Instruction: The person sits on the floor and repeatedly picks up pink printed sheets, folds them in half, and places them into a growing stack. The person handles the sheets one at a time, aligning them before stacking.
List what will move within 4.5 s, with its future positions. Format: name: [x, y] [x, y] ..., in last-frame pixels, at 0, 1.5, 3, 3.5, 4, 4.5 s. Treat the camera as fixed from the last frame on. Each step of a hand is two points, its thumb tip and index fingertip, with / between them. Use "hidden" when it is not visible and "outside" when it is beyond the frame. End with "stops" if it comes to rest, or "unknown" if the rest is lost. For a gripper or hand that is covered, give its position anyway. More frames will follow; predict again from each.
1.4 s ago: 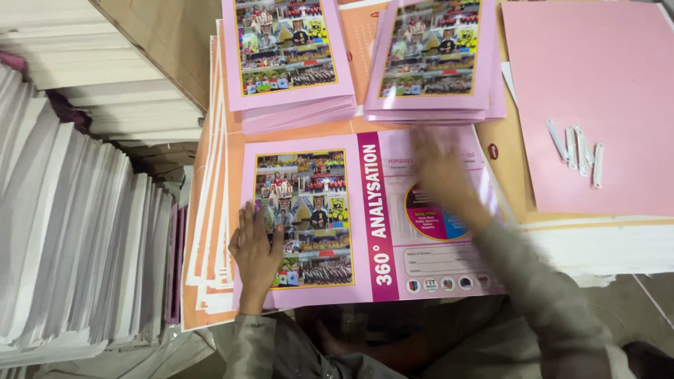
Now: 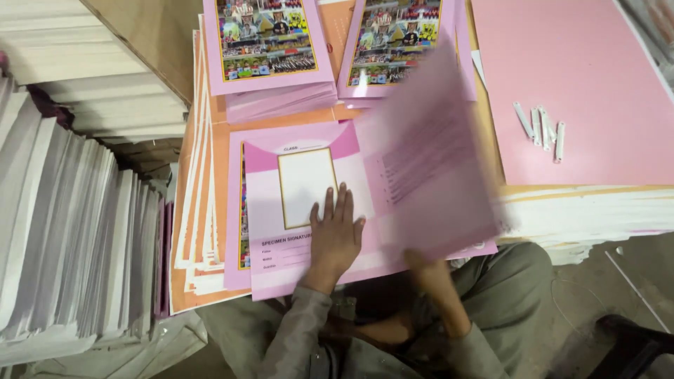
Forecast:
pink printed folder sheet: [369, 200] [302, 204] [389, 30] stops
pink printed folder sheet: [238, 216] [238, 216] [355, 196] [339, 189] [376, 184] [308, 197]
left hand: [359, 218]/[346, 193] [367, 136]/[353, 116] [268, 183]/[263, 167] [87, 254]/[81, 208] [367, 188]/[354, 164] [353, 226]/[348, 209]
right hand: [400, 251]/[415, 222] [348, 259]/[330, 233] [307, 294]/[317, 232] [332, 247]/[321, 232] [454, 217]/[453, 205] [349, 271]/[334, 217]

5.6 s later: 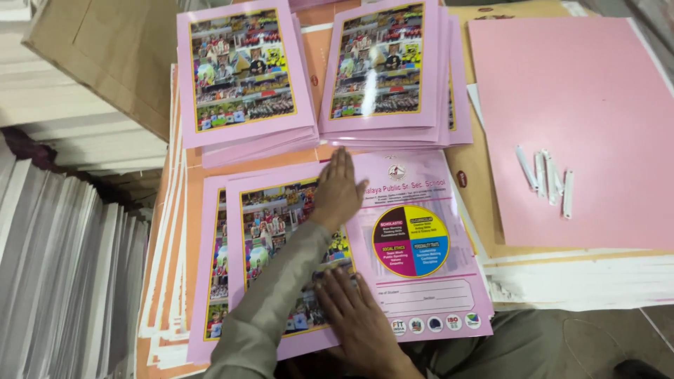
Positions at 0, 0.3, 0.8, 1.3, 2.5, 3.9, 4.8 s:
pink printed folder sheet: [290, 258] [283, 259] [293, 343] [389, 48] [365, 72] stops
pink printed folder sheet: [374, 247] [374, 247] [374, 247] [332, 266] [326, 279] [261, 259] [276, 248]
left hand: [366, 181]/[346, 154] [359, 189]/[345, 164] [227, 225]/[242, 221] [217, 241]/[231, 235] [29, 320]/[66, 272] [188, 371]/[161, 351] [359, 205]/[337, 171]
right hand: [323, 347]/[321, 284] [331, 332]/[319, 289] outside/[334, 362] [446, 136]/[429, 99] [320, 354]/[313, 327] [273, 376]/[275, 299] [280, 357]/[300, 302]

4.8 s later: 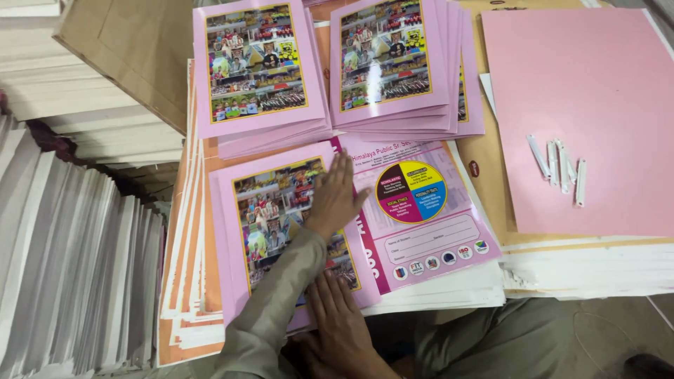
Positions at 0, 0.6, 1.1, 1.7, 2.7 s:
pink printed folder sheet: [290, 232] [281, 252] [295, 282] [381, 11] [376, 68]
pink printed folder sheet: [363, 223] [363, 223] [363, 223] [363, 223] [340, 244]
left hand: [371, 193]/[349, 160] [358, 177]/[333, 150] [309, 200]/[311, 178] [267, 251]/[246, 230] [242, 250]/[245, 236]
right hand: [293, 336]/[313, 285] [331, 337]/[333, 289] [376, 320]/[359, 290] [427, 72]/[423, 47] [332, 330]/[334, 290]

